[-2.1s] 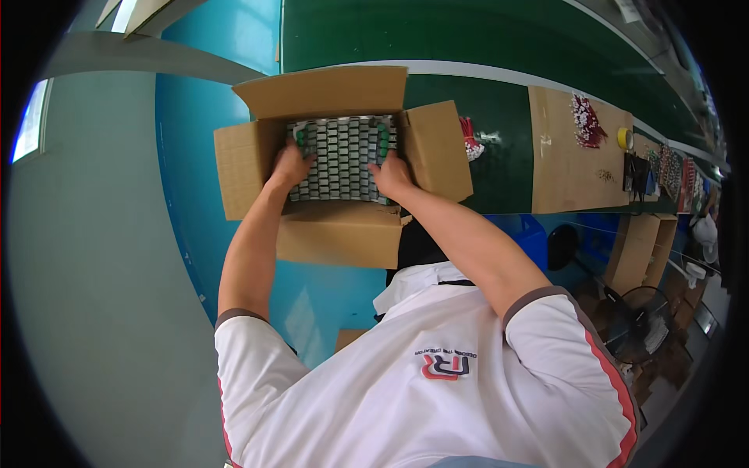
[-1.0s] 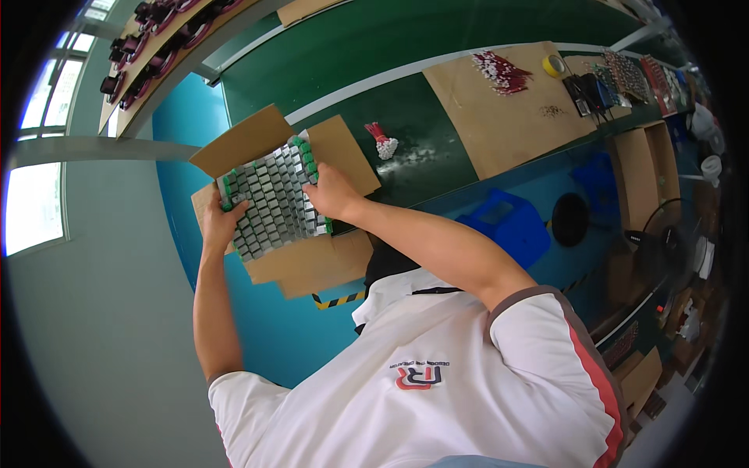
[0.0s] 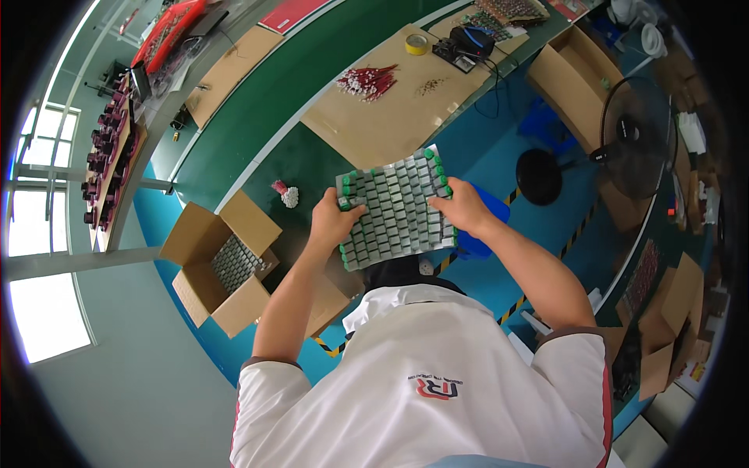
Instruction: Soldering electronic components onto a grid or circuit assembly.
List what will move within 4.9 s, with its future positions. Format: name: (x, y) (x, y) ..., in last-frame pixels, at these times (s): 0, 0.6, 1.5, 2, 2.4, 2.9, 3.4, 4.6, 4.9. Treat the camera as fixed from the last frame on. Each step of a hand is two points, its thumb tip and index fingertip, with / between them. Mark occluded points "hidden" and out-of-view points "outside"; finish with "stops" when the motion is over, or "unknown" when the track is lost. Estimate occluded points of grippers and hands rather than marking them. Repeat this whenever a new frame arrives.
sheet of grey and green components: (394, 211) (406, 146) (405, 134) (400, 134) (398, 126) stops
left hand: (361, 209)/(345, 198) (385, 146)/(369, 146) (386, 141)/(365, 140) (370, 152)/(354, 145) (353, 144)/(342, 138) (355, 130)/(349, 130) (360, 135)/(357, 133) stops
right hand: (430, 199)/(431, 190) (426, 126)/(429, 122) (427, 114)/(429, 112) (422, 103)/(432, 111) (422, 93)/(434, 96) (376, 125)/(364, 123) (380, 132)/(366, 126) (365, 124)/(357, 121) (358, 121)/(354, 120)

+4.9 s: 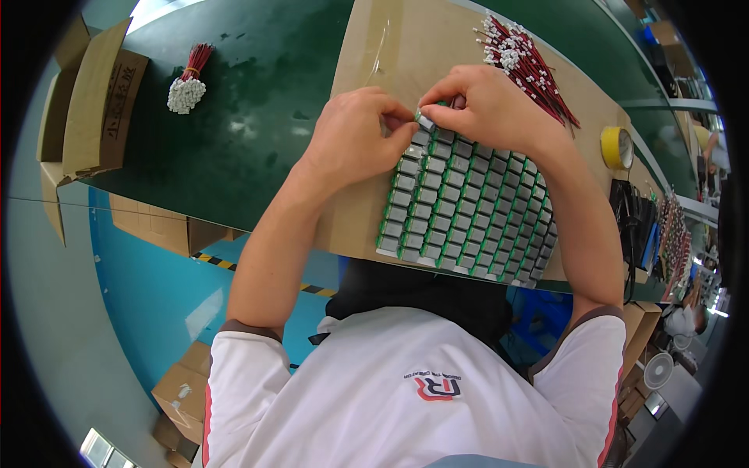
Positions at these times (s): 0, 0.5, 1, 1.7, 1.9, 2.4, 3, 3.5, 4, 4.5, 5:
small grey and green component: (427, 119) (443, 86) (426, 102) (422, 103) (423, 106) (415, 109) hidden hidden hidden hidden hidden
left hand: (407, 129)/(405, 118) (427, 125)/(418, 108) (414, 123)/(408, 109) (400, 122)/(403, 111) (401, 126)/(400, 114) (395, 130)/(395, 111) (457, 158)/(482, 94) (529, 218)/(550, 160) (537, 197)/(551, 138) (529, 235)/(539, 176) (531, 220)/(555, 179)
right hand: (433, 111)/(430, 101) (439, 100)/(429, 82) (438, 107)/(425, 85) (434, 104)/(428, 93) (433, 97)/(428, 89) (441, 94)/(432, 83) (579, 234)/(586, 222) (551, 166)/(546, 163) (577, 186)/(577, 175) (550, 159)/(550, 151) (560, 224)/(573, 205)

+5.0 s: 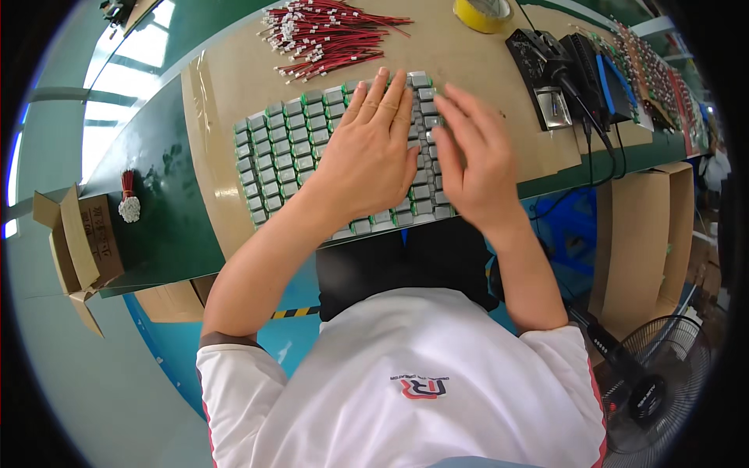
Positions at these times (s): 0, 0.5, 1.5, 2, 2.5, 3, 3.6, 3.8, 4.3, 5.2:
strip of grey and green components: (434, 140) (434, 140) (453, 136) (458, 137) (485, 132) (496, 134) (488, 146) (476, 142) (463, 141) (463, 134)
left hand: (410, 145)/(406, 89) (420, 170)/(413, 115) (413, 166)/(409, 115) (413, 115)/(412, 73) (419, 99)/(445, 64) (438, 126)/(457, 107) (452, 177)/(450, 166) (454, 188)/(456, 162) (465, 203)/(461, 171) (467, 199)/(464, 176)
right hand: (444, 128)/(440, 99) (436, 179)/(432, 147) (454, 172)/(450, 142) (452, 166)/(462, 137) (490, 159)/(499, 132) (531, 158)/(534, 139) (528, 140)/(507, 112) (512, 126)/(487, 99) (479, 81)/(458, 60) (471, 71)/(451, 50)

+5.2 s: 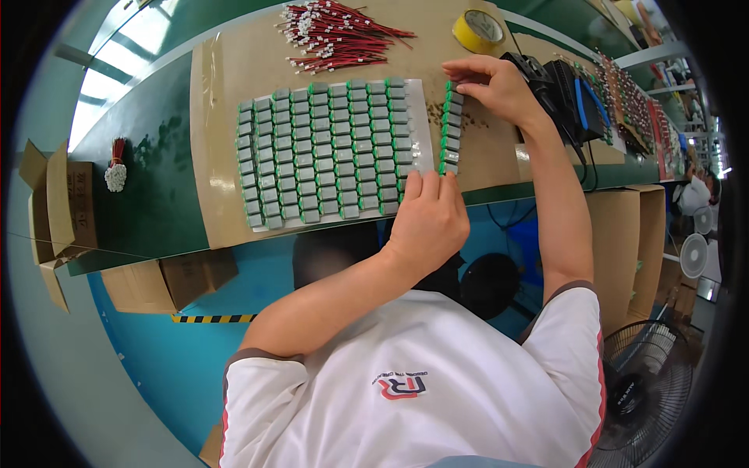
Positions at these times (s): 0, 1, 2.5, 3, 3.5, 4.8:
strip of grey and green components: (451, 138) (445, 139) (441, 142) (440, 143) (437, 141) (429, 150)
left hand: (449, 199)/(447, 176) (450, 198)/(446, 181) (450, 210)/(447, 197) (451, 210)/(447, 194) (455, 206)/(447, 192) (448, 210)/(444, 201)
right hand: (461, 86)/(446, 65) (434, 96)/(445, 75) (416, 96)/(416, 79) (436, 107)/(447, 90) (429, 131)/(438, 113) (425, 154)/(434, 132)

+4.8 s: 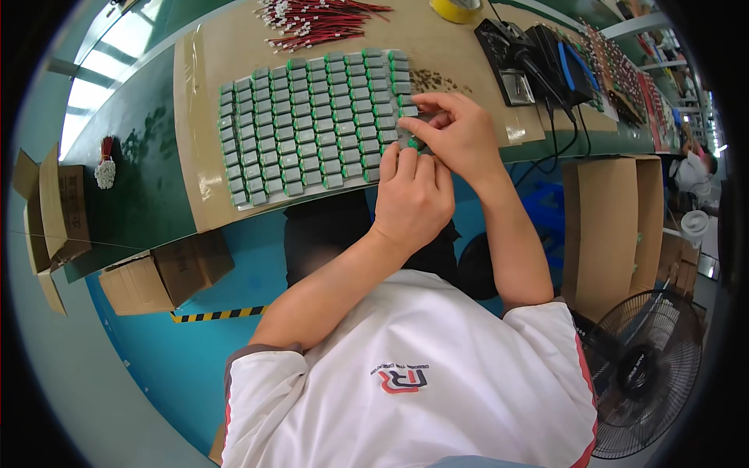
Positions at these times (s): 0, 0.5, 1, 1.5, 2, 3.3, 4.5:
left hand: (436, 177)/(431, 167) (425, 181)/(424, 170) (430, 198)/(431, 172) (429, 187)/(419, 163) (430, 189)/(422, 165) (434, 188)/(425, 165) (426, 186)/(415, 157)
right hand: (408, 122)/(416, 100) (412, 126)/(418, 105) (411, 127)/(411, 109) (419, 103)/(417, 88) (408, 91)/(403, 79) (405, 82)/(408, 80) (398, 60)/(394, 49)

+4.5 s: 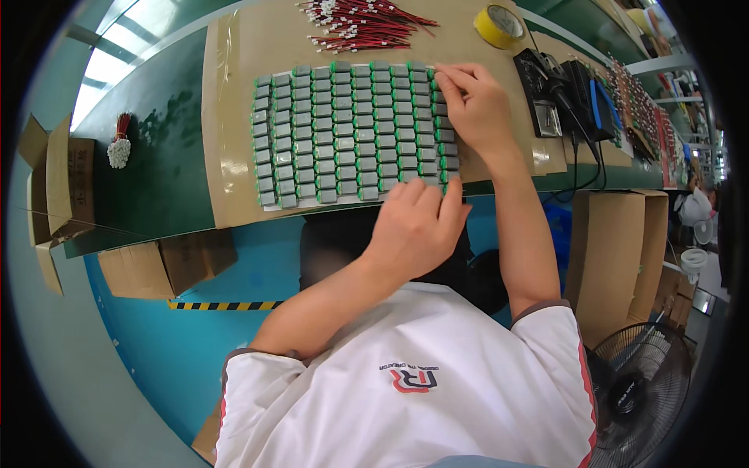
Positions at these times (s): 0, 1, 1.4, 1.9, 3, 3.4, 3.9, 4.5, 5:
left hand: (457, 208)/(451, 178) (390, 116)/(351, 58) (429, 131)/(440, 86) (435, 126)/(447, 86) (409, 97)/(441, 68) (407, 96)/(439, 73) (438, 98)/(442, 69) (378, 56)/(392, 27) (233, 206)/(217, 177)
right hand: (442, 78)/(439, 66) (438, 82)/(439, 73) (466, 150)/(471, 136) (448, 168)/(454, 150) (440, 107)/(444, 93) (459, 123)/(466, 110) (454, 156)/(461, 144) (460, 92)/(458, 76) (485, 170)/(486, 157)

